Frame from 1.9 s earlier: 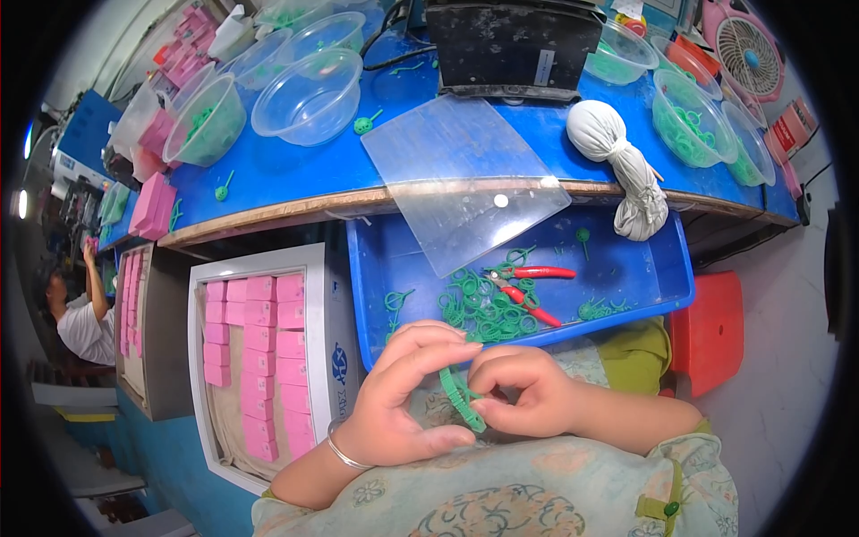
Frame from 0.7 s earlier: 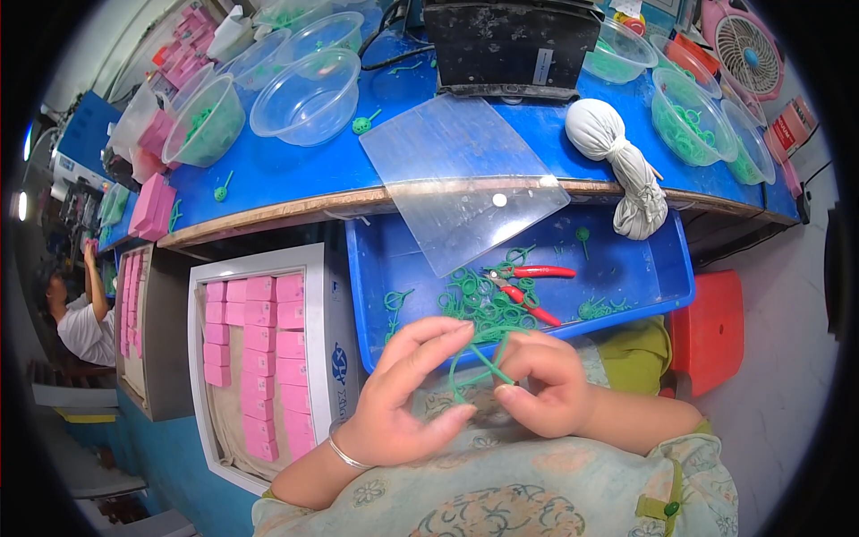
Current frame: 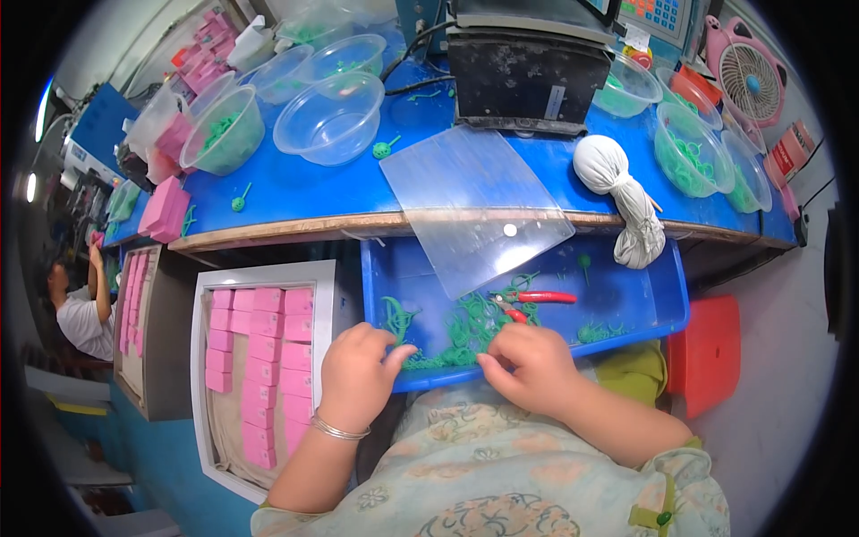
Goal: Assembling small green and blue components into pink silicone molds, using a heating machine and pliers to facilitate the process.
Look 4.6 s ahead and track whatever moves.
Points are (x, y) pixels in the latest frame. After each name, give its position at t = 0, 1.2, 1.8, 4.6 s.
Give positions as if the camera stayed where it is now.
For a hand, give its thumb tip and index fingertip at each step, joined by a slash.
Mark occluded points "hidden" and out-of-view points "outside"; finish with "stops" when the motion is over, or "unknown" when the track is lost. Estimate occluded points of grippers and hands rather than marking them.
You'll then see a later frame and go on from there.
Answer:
green ring-shaped molded piece with stem: (396, 321) (416, 344) stops
left hand: (404, 352)/(390, 340) (269, 325)/(250, 325) stops
right hand: (485, 362)/(499, 365) (489, 353)/(504, 347) stops

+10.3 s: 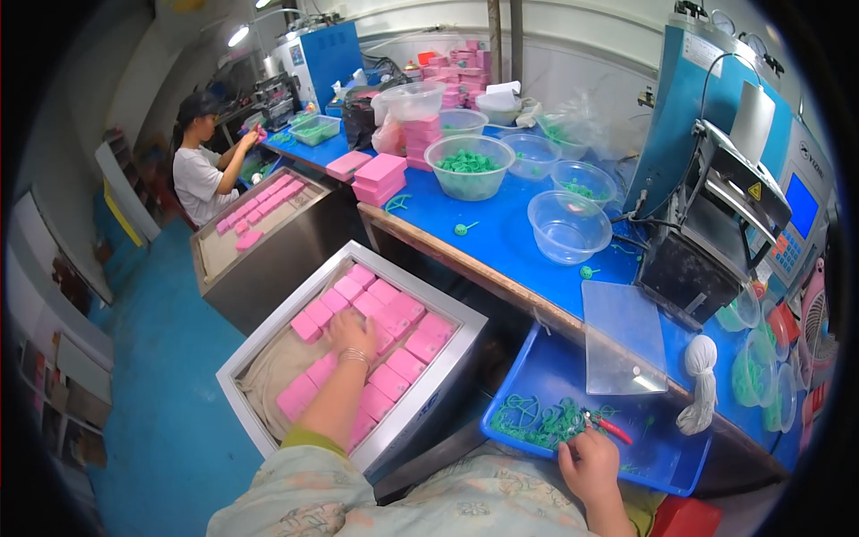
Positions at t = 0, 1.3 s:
pink silicone mold block: (344, 324) (654, 356)
left hand: (369, 321)/(348, 311) (636, 381)/(666, 338)
right hand: (562, 448)/(573, 452) (641, 379)/(670, 332)

